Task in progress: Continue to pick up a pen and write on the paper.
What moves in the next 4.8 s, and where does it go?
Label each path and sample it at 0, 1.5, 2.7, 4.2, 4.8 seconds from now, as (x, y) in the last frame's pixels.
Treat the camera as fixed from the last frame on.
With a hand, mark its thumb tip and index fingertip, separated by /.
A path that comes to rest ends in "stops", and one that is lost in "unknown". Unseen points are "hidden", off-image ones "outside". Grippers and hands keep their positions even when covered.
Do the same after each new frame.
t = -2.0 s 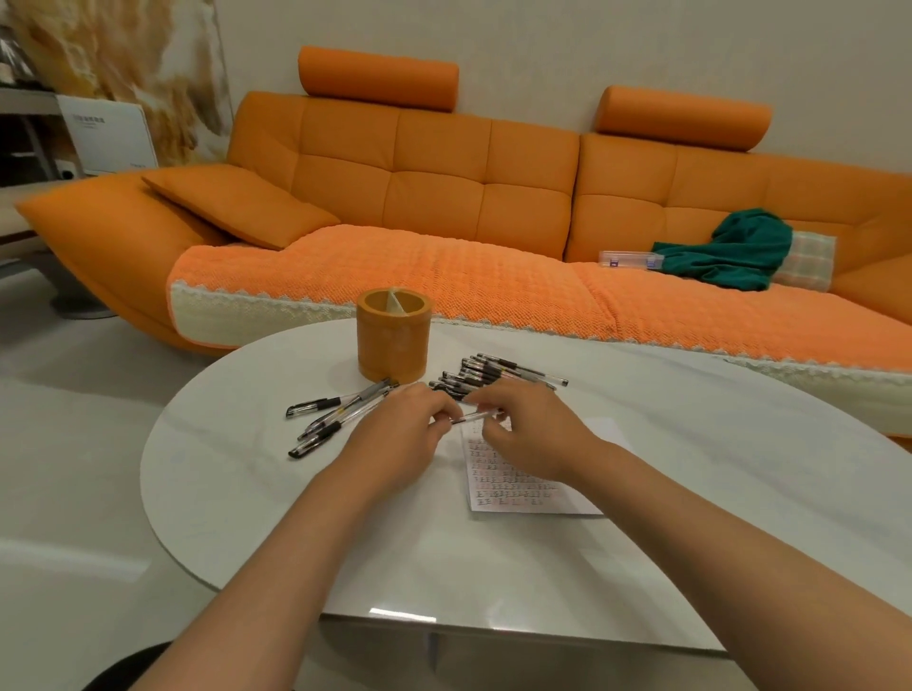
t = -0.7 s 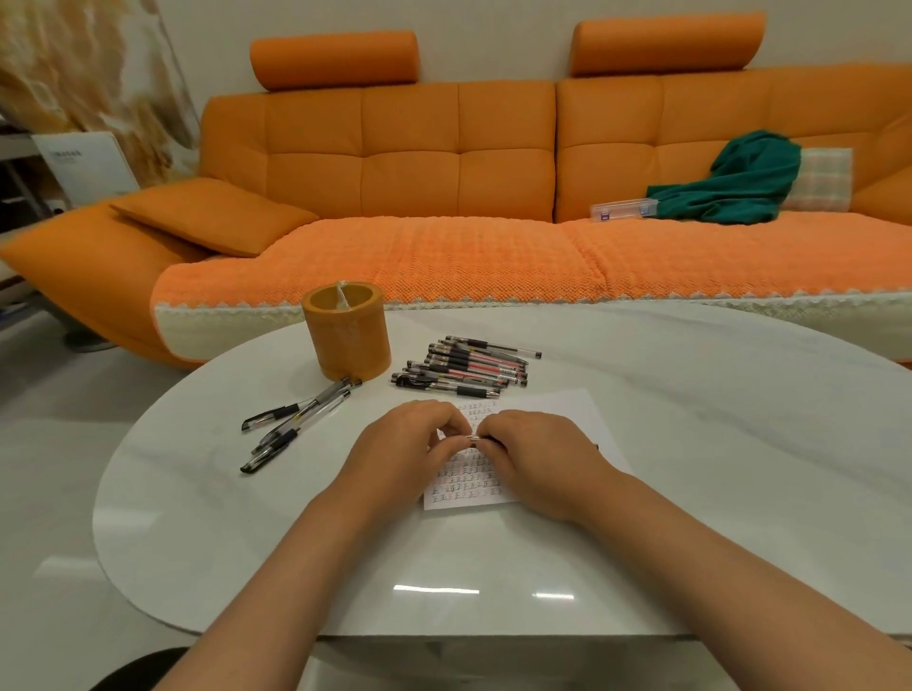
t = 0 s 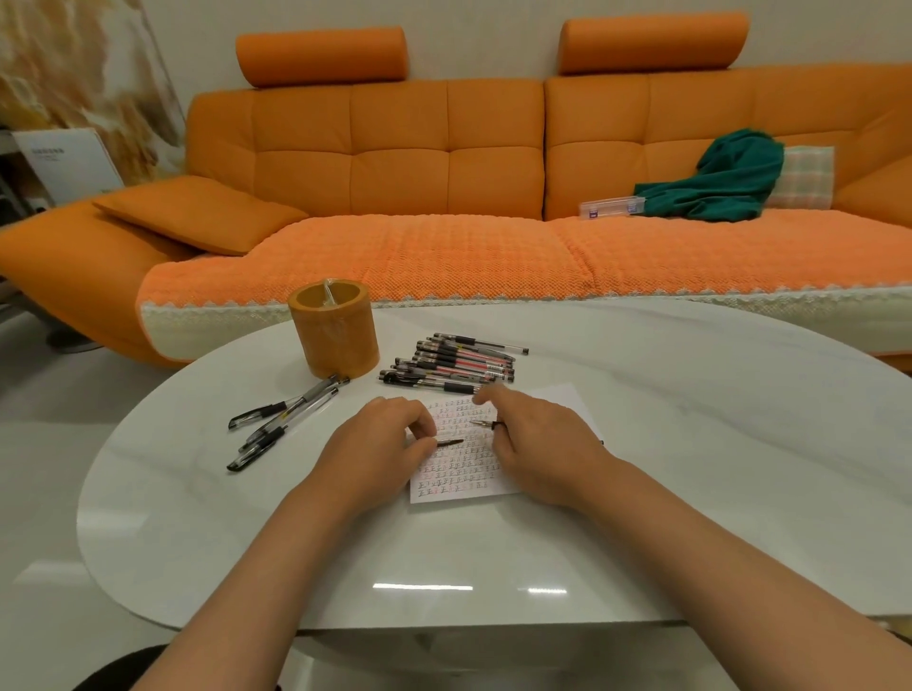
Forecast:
clear gel pen with black cap: (524, 432) (547, 448) (552, 460) (538, 422) (503, 399)
left hand: (438, 434)/(438, 430) (479, 471)/(467, 415) (478, 472)/(467, 413) (451, 436)/(458, 407) (441, 429)/(445, 414)
right hand: (495, 417)/(472, 394) (495, 476)/(507, 476) (491, 484)/(508, 482) (521, 418)/(480, 397) (493, 400)/(478, 374)

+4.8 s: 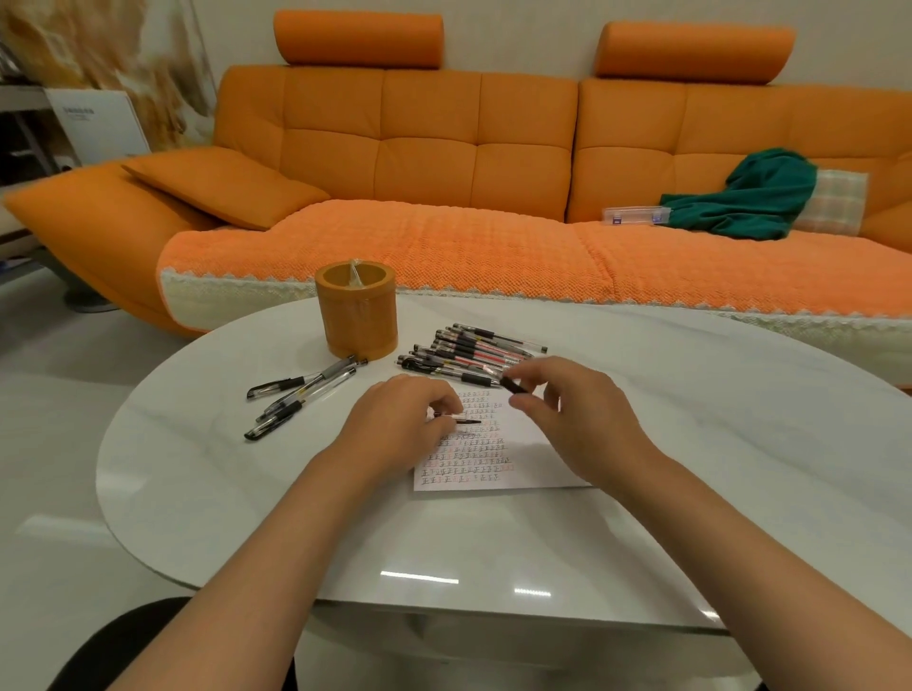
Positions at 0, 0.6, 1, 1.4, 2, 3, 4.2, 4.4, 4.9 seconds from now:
clear gel pen with black cap: (524, 392) (522, 420) (544, 433) (548, 433) (516, 415) (413, 381) (444, 380) stops
clear gel pen with black cap: (301, 403) (301, 403) (301, 403) (301, 403) (301, 403) (328, 414) (487, 405) (502, 409) (526, 431)
left hand: (458, 416)/(463, 402) (486, 417)/(488, 406) (478, 420)/(482, 410) (476, 452)/(477, 411) (468, 452)/(470, 413) (317, 399)/(320, 391) (473, 401)/(478, 388) (479, 405)/(480, 394) (492, 419)/(497, 409)
right hand: (514, 392)/(501, 365) (508, 415)/(484, 413) (477, 436)/(543, 453) (476, 431)/(539, 454) (500, 416)/(490, 407) (387, 385)/(369, 368) (501, 408)/(485, 401) (513, 411)/(501, 410) (492, 422)/(486, 426)

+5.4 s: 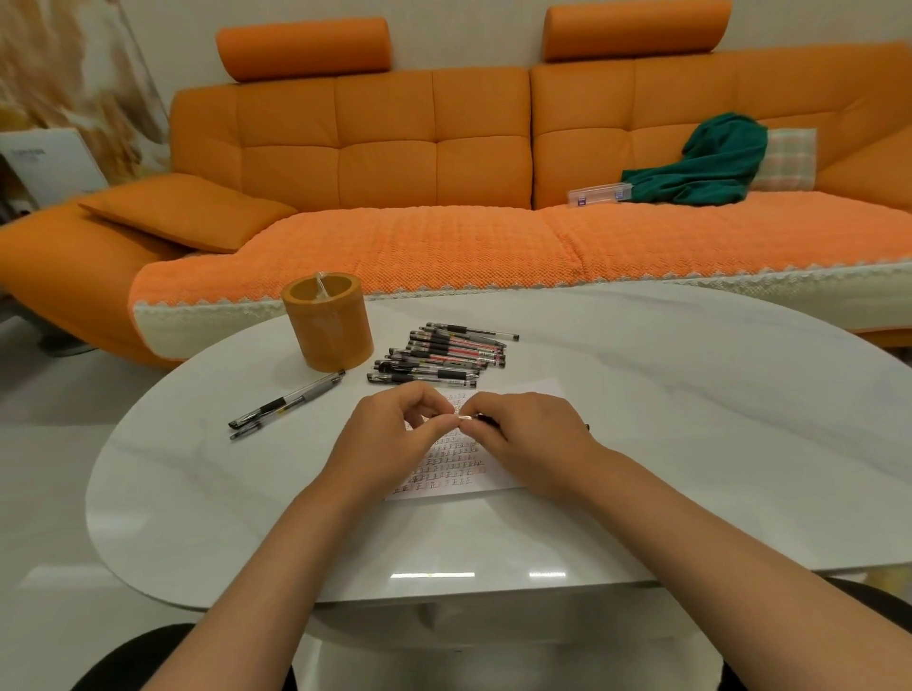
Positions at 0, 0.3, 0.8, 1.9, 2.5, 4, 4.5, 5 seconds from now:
clear gel pen with black cap: (510, 423) (501, 414) (494, 430) (529, 431) (526, 443) (536, 433) (537, 431) (537, 441)
left hand: (457, 416)/(453, 413) (439, 426)/(434, 421) (457, 439)/(452, 396) (462, 463)/(448, 402) stops
right hand: (458, 418)/(455, 411) (500, 413)/(475, 416) (489, 410)/(455, 380) (479, 465)/(489, 465) (471, 473)/(488, 474) (480, 464)/(492, 464) (486, 464)/(499, 465) (481, 469)/(498, 470)

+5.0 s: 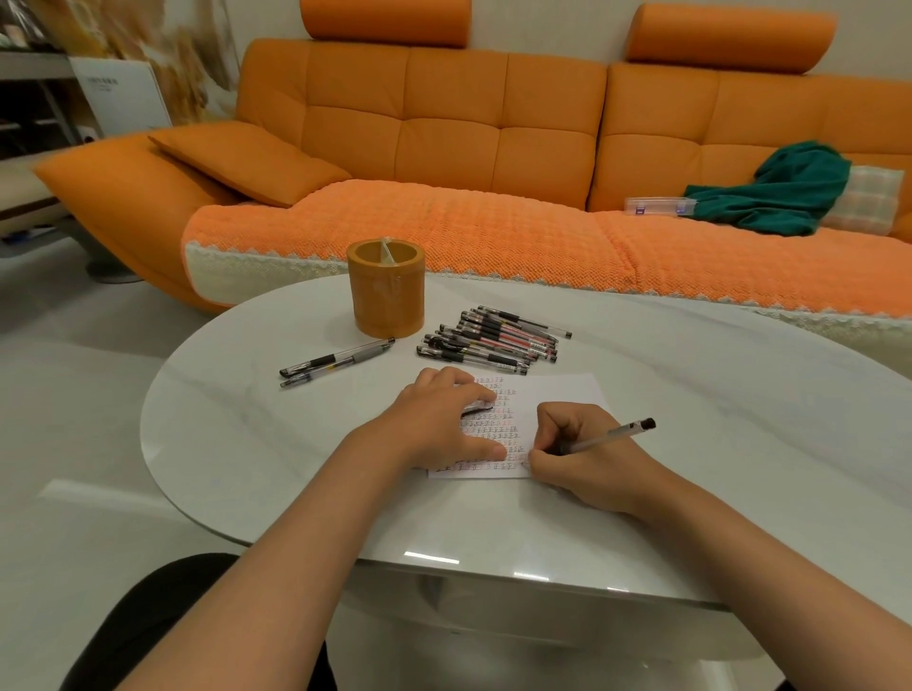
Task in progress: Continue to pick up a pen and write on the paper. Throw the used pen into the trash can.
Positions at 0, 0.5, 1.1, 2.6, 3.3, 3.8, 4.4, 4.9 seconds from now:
clear gel pen with black cap: (597, 439) (597, 439) (580, 401) (572, 422) (677, 406) outside outside hidden
left hand: (507, 448)/(495, 384) (505, 448)/(496, 385) (499, 423)/(497, 387) (513, 399)/(517, 401) (606, 427)/(610, 406) outside outside (790, 442)/(783, 411)
right hand: (529, 457)/(547, 461) (528, 460)/(546, 462) (561, 387)/(529, 369) (507, 422)/(570, 443) (669, 403)/(658, 394) outside outside (831, 438)/(812, 436)

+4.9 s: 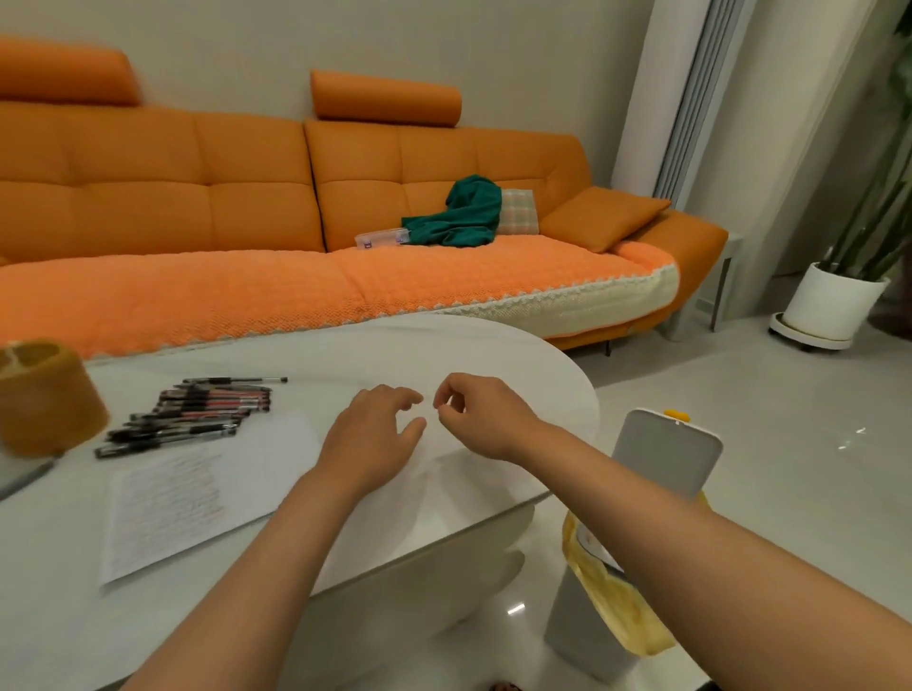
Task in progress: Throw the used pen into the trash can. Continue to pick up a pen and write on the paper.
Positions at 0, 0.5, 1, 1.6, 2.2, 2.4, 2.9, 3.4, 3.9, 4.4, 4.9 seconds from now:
gray retractable pen: (21, 482) (21, 482) outside (66, 454) (250, 448) (251, 452) (263, 435) (290, 452) (291, 463) (288, 471) (289, 471)
left hand: (423, 413)/(421, 391) (49, 485)/(49, 454) outside outside (198, 461)/(196, 454) (215, 476)/(211, 450) (219, 495)/(215, 450) (214, 508)/(214, 450) (216, 516)/(213, 451) stops
right hand: (441, 401)/(436, 403) (110, 460)/(95, 462) outside (51, 464)/(5, 471) (181, 473)/(260, 450) (200, 475)/(255, 459) (224, 420)/(201, 424) (221, 489)/(216, 489) (220, 509)/(238, 503) stops

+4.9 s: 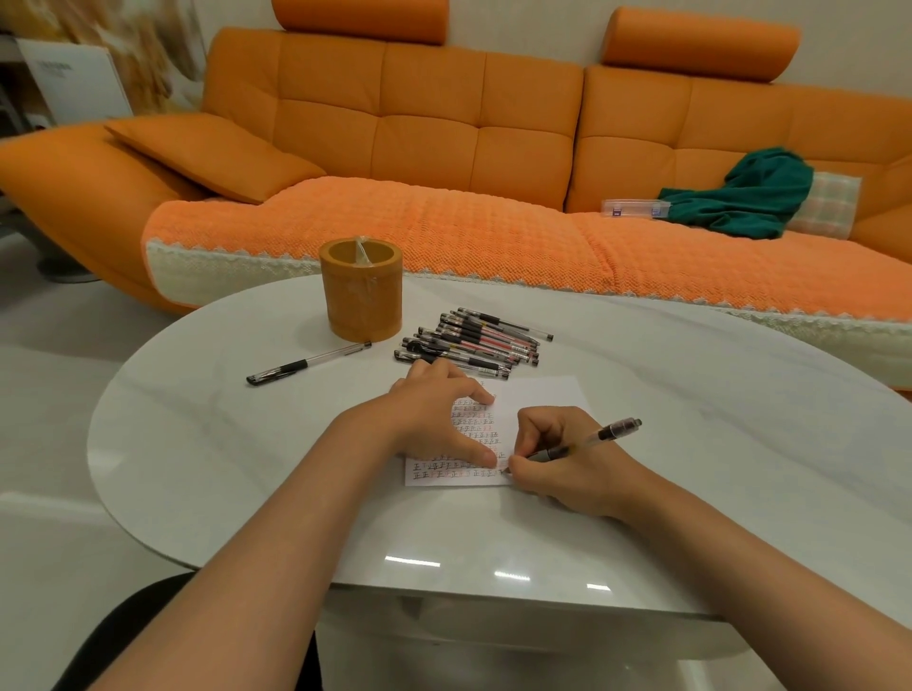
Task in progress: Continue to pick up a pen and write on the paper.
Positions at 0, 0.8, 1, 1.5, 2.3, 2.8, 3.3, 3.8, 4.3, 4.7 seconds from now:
gray retractable pen: (574, 445) (574, 448) (575, 443) (576, 389) (491, 366) (441, 365) (432, 367) hidden hidden hidden
clear gel pen with black cap: (309, 362) (309, 362) (309, 362) (309, 362) (309, 362) (318, 362) (349, 354) (455, 370) (496, 394) (525, 401)
left hand: (500, 461)/(495, 390) (500, 460)/(495, 392) (499, 459)/(494, 391) (496, 445)/(493, 396) (465, 451)/(466, 406) (313, 361)/(334, 328) (315, 364)/(346, 335) (459, 372)/(472, 334) (483, 394)/(482, 381) (476, 393)/(476, 386)
right hand: (508, 462)/(528, 465) (507, 465)/(527, 469) (509, 466)/(529, 467) (550, 373)/(525, 372) (487, 371)/(480, 369) (449, 363)/(433, 350) (456, 366)/(435, 341) (489, 368)/(466, 346) (481, 390)/(476, 384) (486, 387)/(491, 400)

